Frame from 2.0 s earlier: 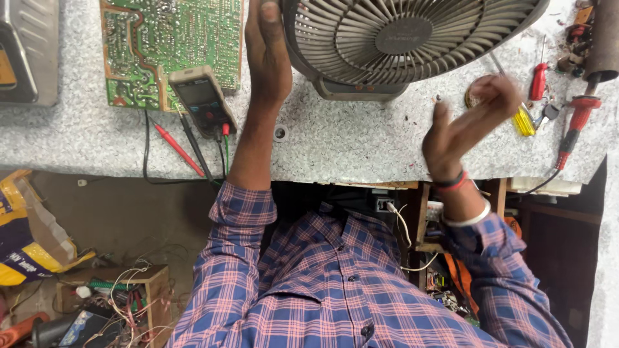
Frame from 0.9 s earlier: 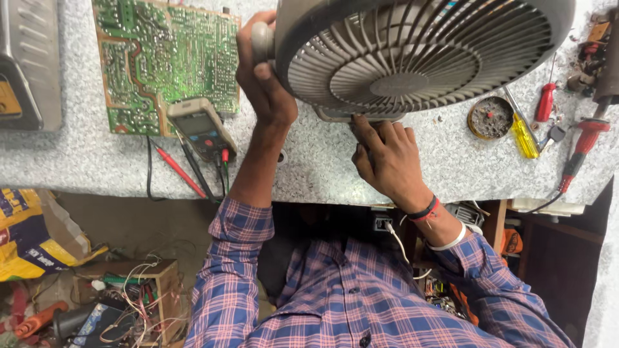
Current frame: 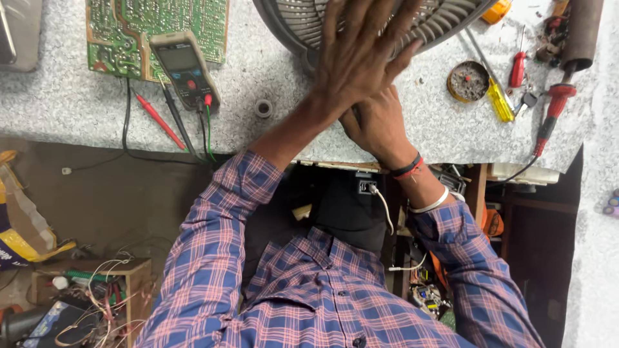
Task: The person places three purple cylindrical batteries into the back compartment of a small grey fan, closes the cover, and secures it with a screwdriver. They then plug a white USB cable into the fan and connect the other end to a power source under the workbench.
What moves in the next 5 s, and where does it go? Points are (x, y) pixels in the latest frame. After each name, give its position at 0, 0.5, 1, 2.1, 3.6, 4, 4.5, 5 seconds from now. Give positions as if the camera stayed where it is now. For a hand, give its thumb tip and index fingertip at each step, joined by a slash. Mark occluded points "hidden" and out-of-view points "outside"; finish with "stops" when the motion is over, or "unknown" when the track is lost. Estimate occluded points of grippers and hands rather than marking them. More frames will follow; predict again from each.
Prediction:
left hand: (401, 58)/(396, 21) (390, 50)/outside (395, 55)/(376, 3) (398, 57)/(388, 9) (398, 57)/(388, 10) (398, 57)/(388, 11) (398, 58)/(389, 11) (329, 63)/outside

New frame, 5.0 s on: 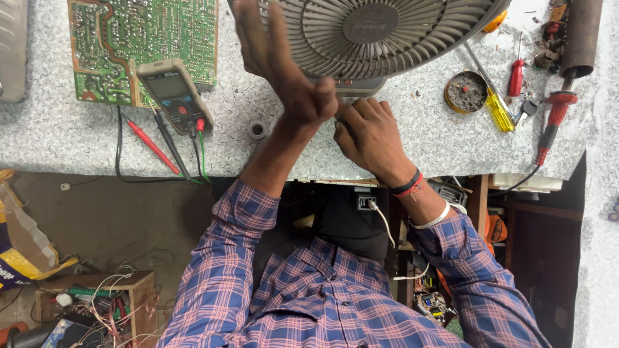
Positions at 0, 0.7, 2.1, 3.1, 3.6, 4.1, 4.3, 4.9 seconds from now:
left hand: (323, 81)/(271, 11) (292, 107)/(244, 26) (299, 95)/(261, 19) (312, 89)/(269, 17) (320, 94)/(293, 22) (333, 81)/(312, 28) (354, 87)/(358, 73) (363, 80)/(359, 83)
right hand: (339, 127)/(338, 101) (339, 128)/(339, 81) (339, 126)/(338, 81) (336, 128)/(339, 80) (337, 127)/(340, 79) (338, 130)/(341, 92) (336, 130)/(342, 110) (337, 129)/(340, 113)

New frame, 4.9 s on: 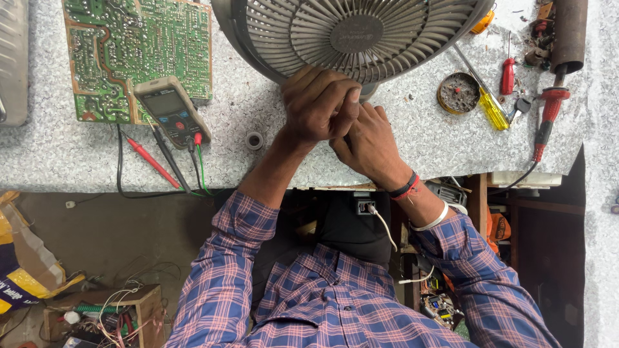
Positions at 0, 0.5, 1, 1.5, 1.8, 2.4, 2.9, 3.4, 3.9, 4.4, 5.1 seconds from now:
left hand: (356, 87)/(352, 90) (356, 88)/(351, 92) (316, 134)/(337, 91) (319, 128)/(339, 89) (319, 128)/(339, 88) (319, 128)/(339, 88) (322, 125)/(339, 88) stops
right hand: (334, 135)/(336, 119) (334, 135)/(335, 116) (334, 134)/(329, 102) (332, 134)/(329, 100) (332, 135)/(334, 96) (331, 134)/(333, 97) (331, 135)/(332, 97) (332, 133)/(332, 98) (331, 132)/(344, 92) stops

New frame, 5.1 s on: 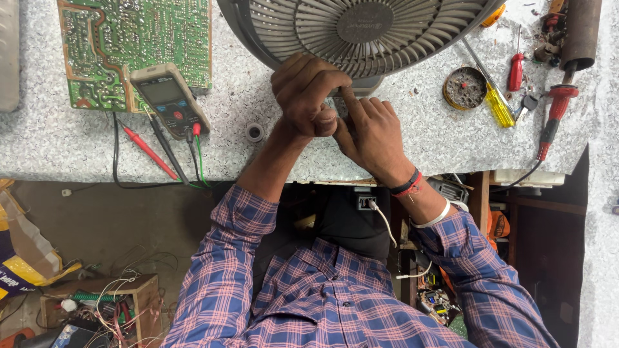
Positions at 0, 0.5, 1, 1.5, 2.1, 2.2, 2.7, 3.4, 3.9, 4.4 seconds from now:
right hand: (335, 124)/(348, 86) (335, 124)/(346, 87) (331, 126)/(336, 91) (330, 126)/(336, 91) (336, 122)/(347, 87) (336, 122)/(346, 87) (333, 124)/(342, 87) stops

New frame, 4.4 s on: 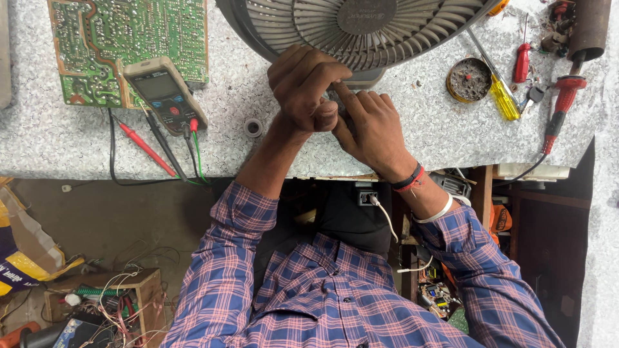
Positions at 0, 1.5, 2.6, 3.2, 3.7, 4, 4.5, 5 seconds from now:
right hand: (333, 119)/(339, 82) (341, 117)/(340, 76) (341, 117)/(338, 81) (340, 116)/(338, 80) (342, 115)/(340, 79) (341, 114)/(349, 76) (334, 121)/(334, 91) (333, 122)/(332, 104)

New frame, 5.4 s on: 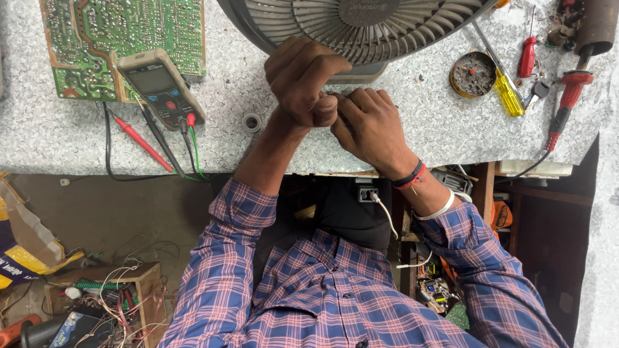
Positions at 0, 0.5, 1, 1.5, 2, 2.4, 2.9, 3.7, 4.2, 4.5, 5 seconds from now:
right hand: (333, 118)/(333, 101) (334, 117)/(334, 100) (334, 117)/(333, 83) (335, 119)/(334, 83) (335, 118)/(332, 95) (335, 117)/(336, 86) (337, 110)/(349, 69) (335, 115)/(340, 81) (333, 119)/(338, 94) (333, 125)/(338, 112) (333, 124)/(339, 113)

